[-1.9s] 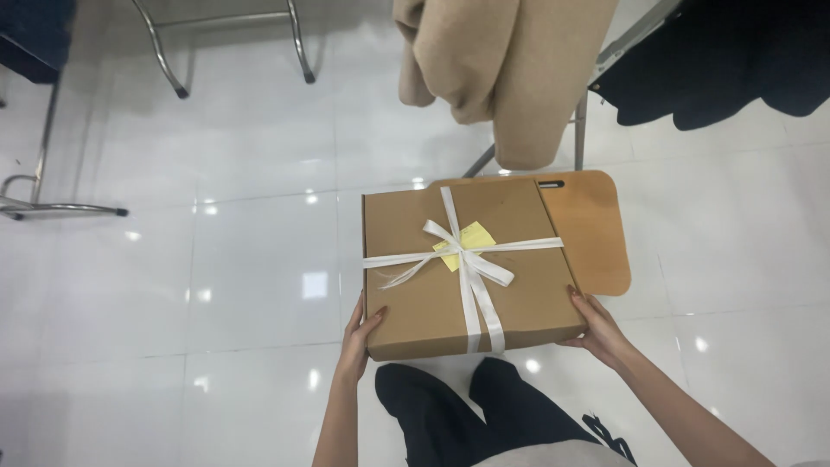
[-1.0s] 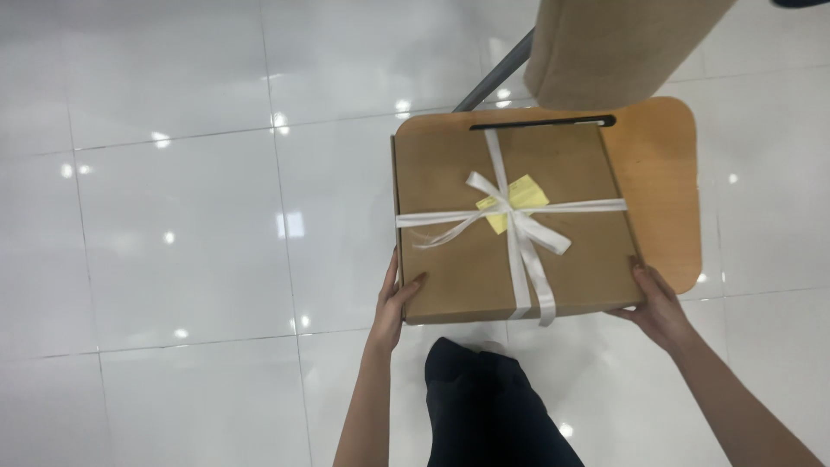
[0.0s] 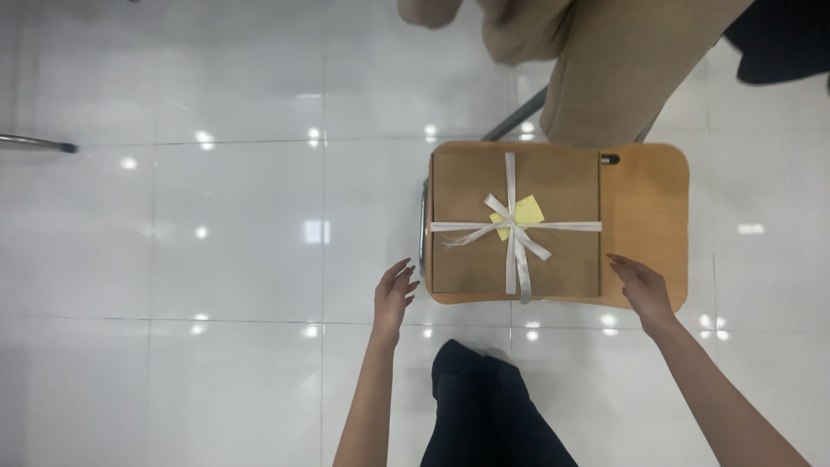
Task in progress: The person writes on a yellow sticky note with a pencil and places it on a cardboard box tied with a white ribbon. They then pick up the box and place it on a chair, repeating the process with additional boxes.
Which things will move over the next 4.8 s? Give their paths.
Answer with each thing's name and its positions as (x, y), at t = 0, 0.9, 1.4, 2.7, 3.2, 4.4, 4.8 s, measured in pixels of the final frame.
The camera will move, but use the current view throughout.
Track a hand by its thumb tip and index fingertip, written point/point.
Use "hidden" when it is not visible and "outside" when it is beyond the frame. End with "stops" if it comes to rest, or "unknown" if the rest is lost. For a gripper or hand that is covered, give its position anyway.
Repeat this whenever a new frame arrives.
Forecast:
left hand: (407, 273)/(406, 260) outside outside outside outside unknown
right hand: (617, 262)/(615, 256) (444, 50)/(442, 103) outside outside outside unknown

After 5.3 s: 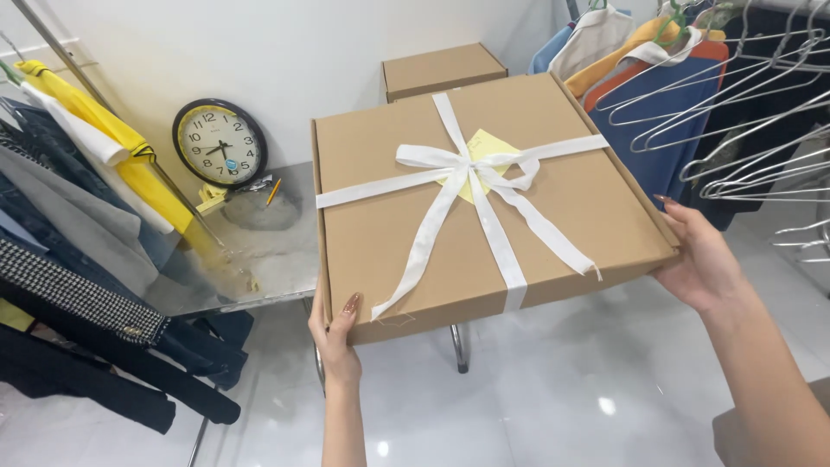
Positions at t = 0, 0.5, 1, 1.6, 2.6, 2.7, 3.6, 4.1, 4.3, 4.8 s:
cardboard box with white ribbon: (482, 201) (571, 322) outside outside outside outside outside outside outside outside
left hand: (349, 306)/(328, 269) outside/(383, 405) outside outside outside outside outside outside outside outside
right hand: (664, 205)/(650, 200) (756, 337)/(721, 321) outside outside outside outside outside outside outside outside

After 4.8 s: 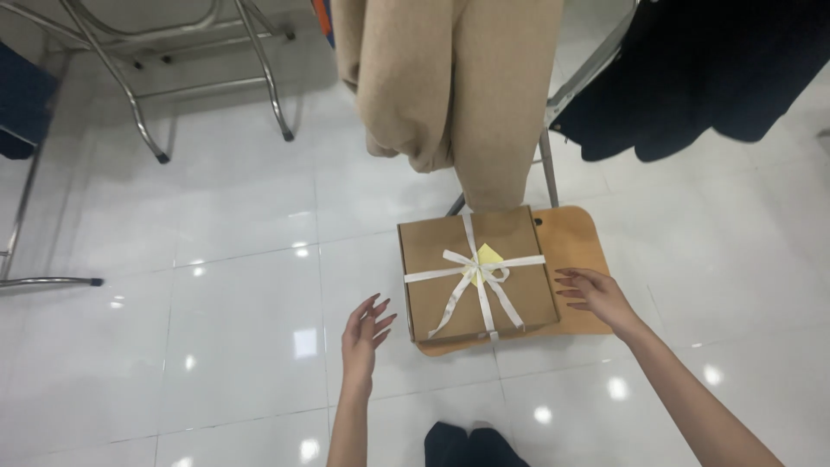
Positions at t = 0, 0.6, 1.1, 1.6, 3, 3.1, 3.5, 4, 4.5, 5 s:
left hand: (370, 314)/(376, 297) (100, 292)/(114, 264) outside outside outside outside outside outside outside outside
right hand: (578, 275)/(559, 272) (453, 184)/(435, 183) (246, 142)/(243, 144) (224, 5)/(223, 8) outside outside outside outside outside outside

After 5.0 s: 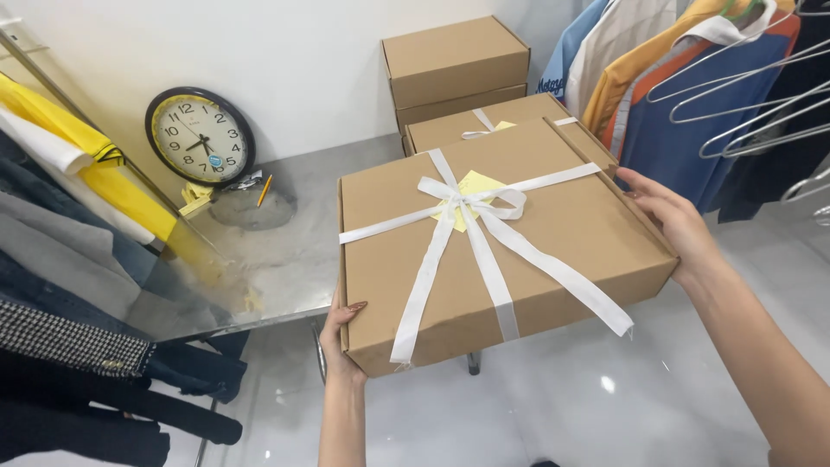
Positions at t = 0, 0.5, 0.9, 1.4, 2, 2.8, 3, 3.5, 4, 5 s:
cardboard box with white ribbon: (490, 240) (594, 348) outside outside hidden hidden hidden outside outside outside
left hand: (352, 311)/(351, 276) (405, 435)/(396, 359) outside outside unknown
right hand: (636, 204)/(620, 173) (768, 324)/(745, 264) outside outside outside unknown

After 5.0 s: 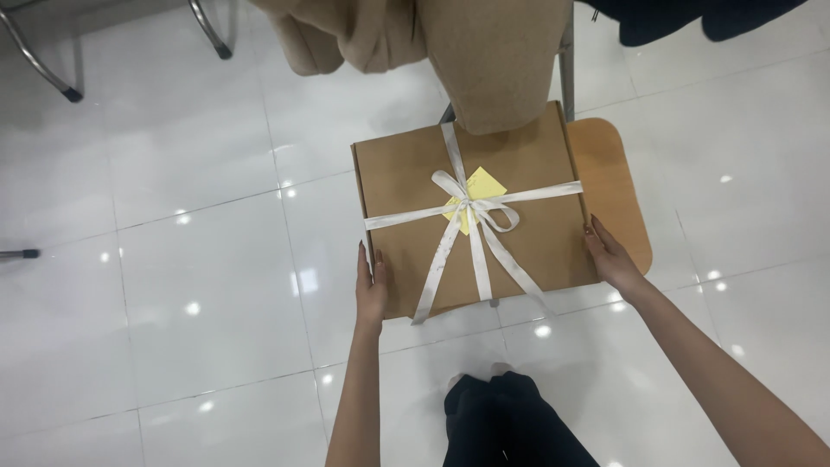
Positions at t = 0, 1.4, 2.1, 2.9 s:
cardboard box with white ribbon: (475, 214) (492, 176) (492, 176) hidden
left hand: (381, 262)/(364, 244) outside outside outside
right hand: (582, 229)/(589, 217) (300, 62)/(250, 71) outside outside

